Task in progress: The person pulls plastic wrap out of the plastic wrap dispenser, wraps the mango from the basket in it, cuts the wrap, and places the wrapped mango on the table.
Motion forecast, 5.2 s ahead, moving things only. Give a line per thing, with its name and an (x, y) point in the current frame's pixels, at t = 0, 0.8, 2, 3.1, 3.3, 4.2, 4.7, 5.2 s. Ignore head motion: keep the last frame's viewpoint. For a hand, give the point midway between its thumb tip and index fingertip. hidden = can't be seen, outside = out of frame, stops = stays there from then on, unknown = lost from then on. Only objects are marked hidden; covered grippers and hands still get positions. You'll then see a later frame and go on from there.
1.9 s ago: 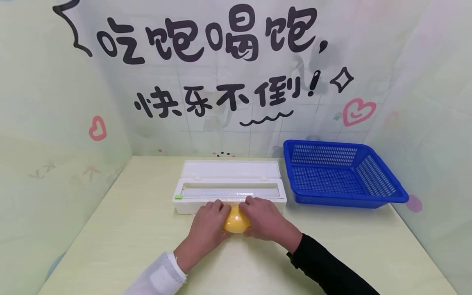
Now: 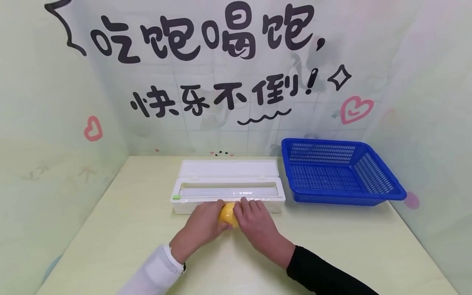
right hand: (234, 210) (234, 221) stops

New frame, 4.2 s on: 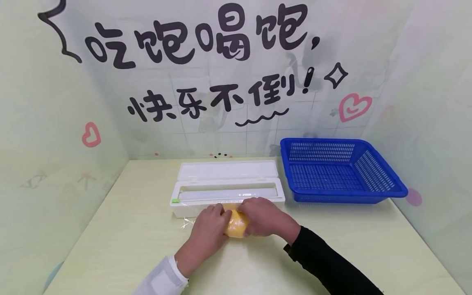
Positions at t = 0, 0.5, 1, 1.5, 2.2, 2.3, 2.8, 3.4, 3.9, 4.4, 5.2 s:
right hand: (236, 225) (235, 227) (234, 223) (236, 224) (236, 225) (236, 224) (235, 224) (235, 213) (236, 215) (236, 222) (238, 228)

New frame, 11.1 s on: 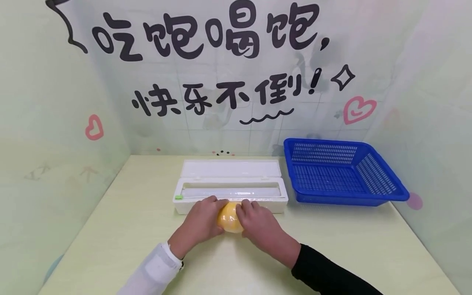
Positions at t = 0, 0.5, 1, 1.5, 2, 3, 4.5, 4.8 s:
clear plastic wrap sheet: (232, 211) (231, 211) (232, 211) (234, 209) (231, 210) (224, 220) stops
left hand: (219, 215) (220, 218) (220, 222) (217, 223) (215, 223) (186, 199) stops
right hand: (235, 221) (235, 223) (237, 224) (236, 222) (234, 219) (203, 208) (187, 200) (204, 198)

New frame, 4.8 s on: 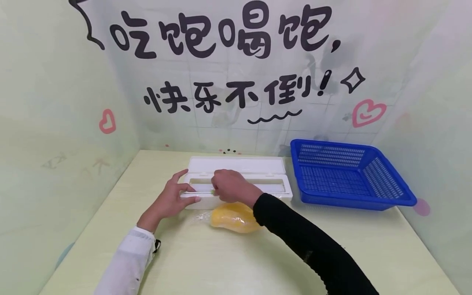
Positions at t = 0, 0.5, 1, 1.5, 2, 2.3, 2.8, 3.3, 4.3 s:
yellow mango: (235, 218) (235, 218) (235, 218) (235, 218) (240, 217) (241, 217) (241, 222) (240, 226) (237, 229)
clear plastic wrap sheet: (233, 215) (233, 215) (233, 215) (233, 215) (243, 216) (245, 216) (246, 221) (246, 226) (243, 230)
left hand: (191, 198) (191, 198) (192, 195) (194, 197) (225, 211) (225, 214) (227, 222) (232, 220) (233, 224)
right hand: (211, 194) (261, 194) (276, 190) (262, 195) (251, 210) (244, 209) (247, 224) (247, 227) (257, 218)

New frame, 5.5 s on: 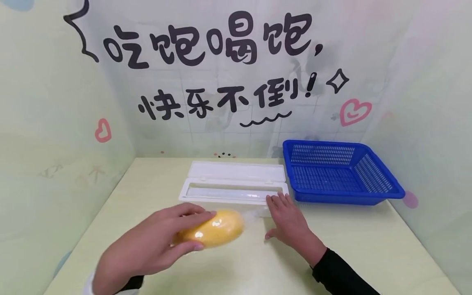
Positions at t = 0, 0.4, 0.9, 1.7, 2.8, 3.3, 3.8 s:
yellow mango: (211, 229) (222, 215) (241, 214) (249, 211) (242, 201) (241, 202) (250, 211)
clear plastic wrap sheet: (213, 229) (222, 215) (241, 214) (249, 211) (242, 201) (241, 202) (250, 211)
left hand: (207, 229) (217, 224) (241, 221) (234, 194) (221, 185) (215, 183) (231, 208)
right hand: (260, 216) (266, 187) (235, 210) (243, 213) (254, 180) (252, 180) (259, 200)

